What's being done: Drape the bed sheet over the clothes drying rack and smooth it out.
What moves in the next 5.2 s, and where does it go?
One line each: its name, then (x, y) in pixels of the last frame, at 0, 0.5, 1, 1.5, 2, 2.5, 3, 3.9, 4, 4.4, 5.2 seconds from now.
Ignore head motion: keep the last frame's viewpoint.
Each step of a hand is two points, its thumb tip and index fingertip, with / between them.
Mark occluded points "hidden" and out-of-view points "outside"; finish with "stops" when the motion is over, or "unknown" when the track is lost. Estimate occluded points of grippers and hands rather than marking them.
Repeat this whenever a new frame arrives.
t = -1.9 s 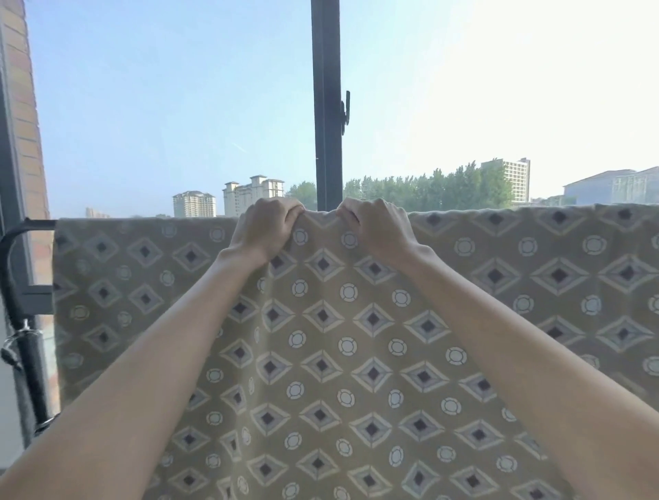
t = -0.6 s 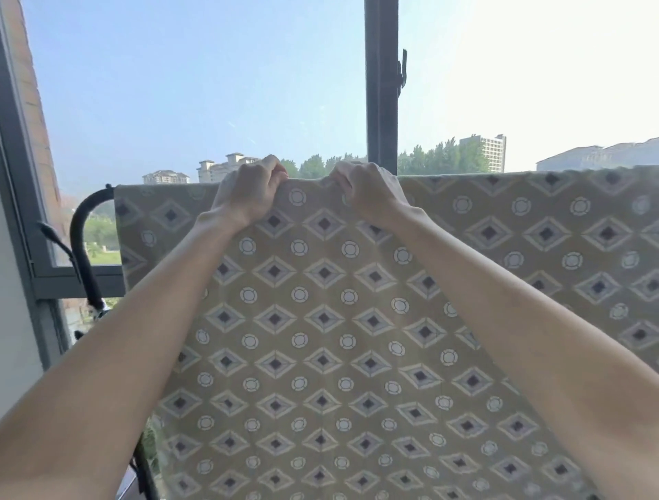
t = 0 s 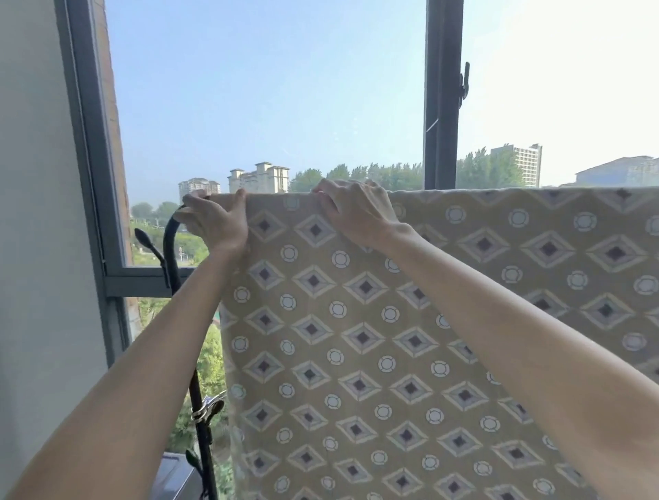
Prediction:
beige diamond-patterned bed sheet: (432, 345) (399, 342) (402, 340) (409, 337) (494, 363) (636, 393) outside outside outside outside outside
left hand: (243, 188)/(212, 196) (218, 210)/(222, 235) (221, 191)/(218, 211) (206, 207)/(188, 198) (363, 230)/(383, 176) (561, 227)/(600, 173) outside outside outside outside outside
right hand: (320, 189)/(318, 191) (283, 206)/(291, 191) (295, 209)/(301, 190) (315, 209)/(308, 187) (473, 202)/(463, 180) outside outside outside outside outside outside

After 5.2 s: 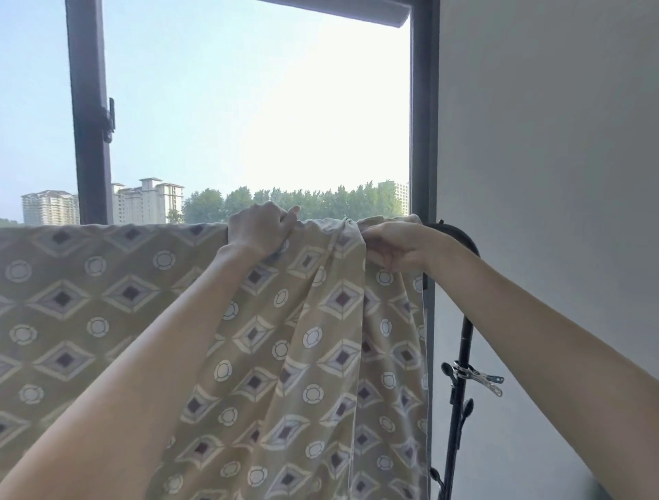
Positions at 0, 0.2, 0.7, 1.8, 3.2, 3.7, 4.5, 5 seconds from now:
beige diamond-patterned bed sheet: (232, 361) (232, 358) (239, 359) (231, 361) (224, 365) (206, 375) (208, 378) (214, 379)
left hand: (297, 206)/(279, 237) (296, 206)/(278, 240) (299, 203)/(280, 236) (296, 203)/(274, 226) (251, 211)/(240, 222) (235, 220)/(231, 218) (247, 216)/(247, 227) (257, 220)/(260, 225)
right hand: (351, 235)/(340, 235) (342, 228)/(335, 239) (357, 230)/(339, 237) (365, 203)/(359, 207) (376, 206)/(377, 215) (346, 220)/(349, 235) (348, 215)/(364, 226) (355, 220)/(359, 227)

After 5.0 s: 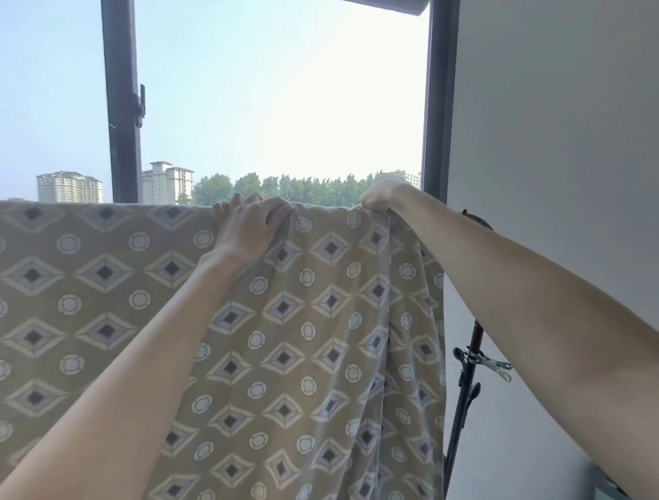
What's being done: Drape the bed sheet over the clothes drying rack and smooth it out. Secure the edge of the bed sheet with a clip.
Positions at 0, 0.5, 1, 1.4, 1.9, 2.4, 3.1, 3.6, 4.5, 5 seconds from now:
beige diamond-patterned bed sheet: (232, 350) (234, 342) (230, 346) (237, 348) (214, 349) (214, 369) (218, 348) stops
metal spring clip: (487, 362) (487, 362) (487, 362) (487, 362) (487, 362) (487, 362) (487, 362) (495, 372) (527, 350) (471, 223)
left hand: (286, 202)/(287, 206) (285, 207)/(280, 195) (271, 205)/(265, 203) (305, 214)/(301, 206) (350, 258)/(344, 217) (381, 307)/(375, 273) (474, 389)/(478, 365) (489, 412)/(463, 382) (467, 381)/(459, 380) (461, 339)/(448, 325)
right hand: (372, 205)/(376, 211) (390, 190)/(391, 209) (396, 192)/(401, 212) (353, 224)/(343, 206) (391, 242)/(385, 212) (446, 285)/(431, 258) (537, 381)/(531, 360) (511, 394)/(512, 371) (545, 368)/(542, 358) (492, 241)/(489, 227)

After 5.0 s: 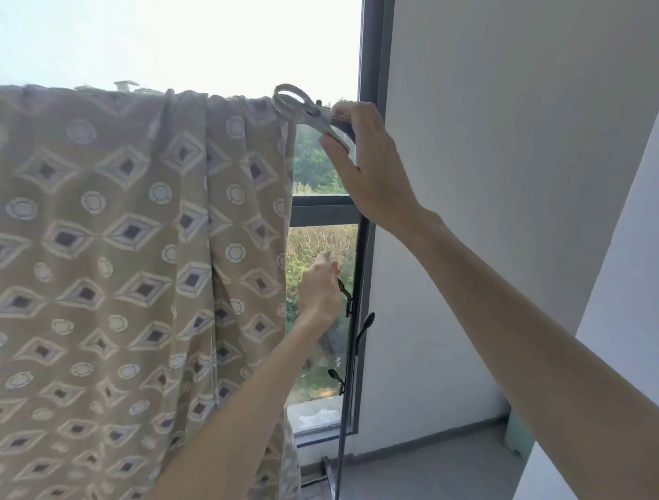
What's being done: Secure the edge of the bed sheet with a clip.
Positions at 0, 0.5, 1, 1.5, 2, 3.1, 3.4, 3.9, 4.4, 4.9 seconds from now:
metal spring clip: (310, 113) (278, 113) (203, 85) (120, 73) (133, 91) (9, 50) hidden hidden hidden hidden
left hand: (334, 266)/(327, 251) (281, 232)/(282, 201) (87, 120)/(83, 68) (25, 83)/(46, 74) (9, 121)/(14, 57) outside outside outside outside outside
right hand: (326, 137)/(334, 119) (287, 126)/(298, 117) (202, 100)/(220, 76) (121, 60)/(130, 43) (171, 67)/(161, 76) outside outside outside outside outside

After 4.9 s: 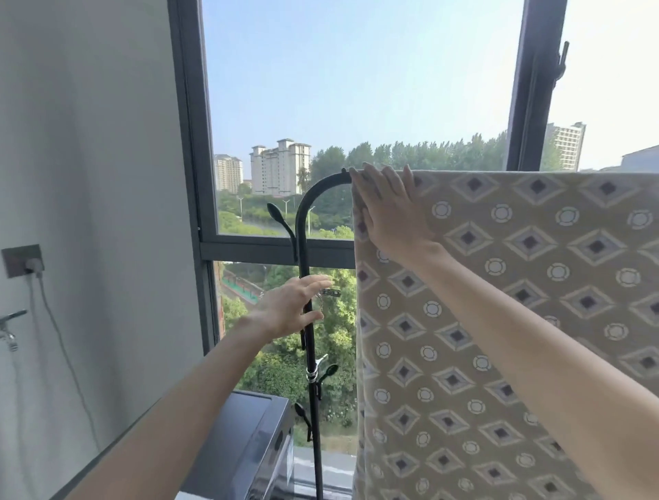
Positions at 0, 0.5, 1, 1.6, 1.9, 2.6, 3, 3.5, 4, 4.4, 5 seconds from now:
metal spring clip: (326, 293) (324, 295) (323, 282) (326, 280) (334, 271) (393, 176) (427, 147) (421, 158) (416, 166) (419, 170) (419, 170)
left hand: (323, 314)/(332, 280) (317, 310)/(344, 287) (326, 300)/(336, 273) (354, 285)/(356, 269) (344, 278)/(348, 259) (409, 161)/(402, 136) (447, 129)/(432, 116) (440, 148)/(431, 141) (435, 152)/(421, 147) (395, 178)/(399, 150) (335, 347)/(342, 323)
right hand: (366, 204)/(356, 167) (372, 207)/(356, 166) (371, 201)/(360, 162) (382, 201)/(377, 162) (384, 194)/(374, 162) (452, 190)/(452, 165) (453, 190)/(454, 162) (454, 185)/(454, 163) (461, 187)/(457, 163) (469, 210)/(449, 179) (437, 240)/(421, 199)

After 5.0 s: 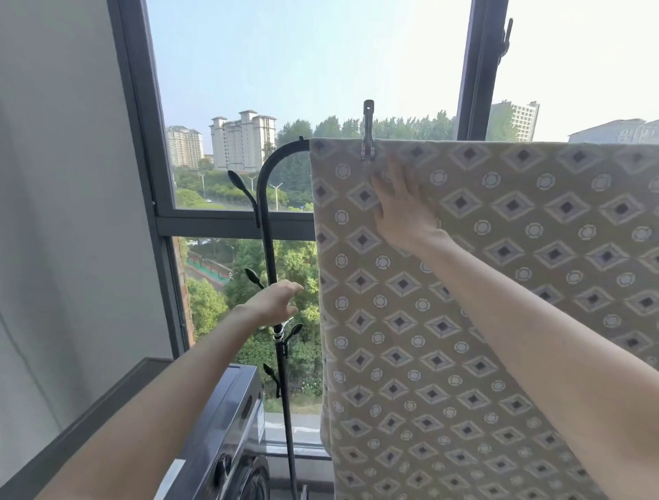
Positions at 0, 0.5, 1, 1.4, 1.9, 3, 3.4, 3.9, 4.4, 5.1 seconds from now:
metal spring clip: (282, 330) (282, 330) (282, 330) (282, 330) (282, 330) (283, 316) (288, 301) (293, 322) (387, 336) outside
left hand: (296, 309)/(303, 288) (289, 314)/(296, 312) (293, 323)/(275, 332) (293, 329)/(289, 332) (293, 333)/(295, 330) (277, 302)/(263, 295) (277, 298)/(261, 290) (269, 293)/(251, 263) (312, 297)/(290, 262) outside
right hand: (386, 206)/(371, 167) (363, 261)/(350, 229) (321, 286)/(313, 281) (311, 296)/(310, 297) (302, 339)/(299, 316) (306, 314)/(307, 305) (321, 298)/(321, 294) (319, 315)/(311, 292) (396, 320)/(386, 287) outside

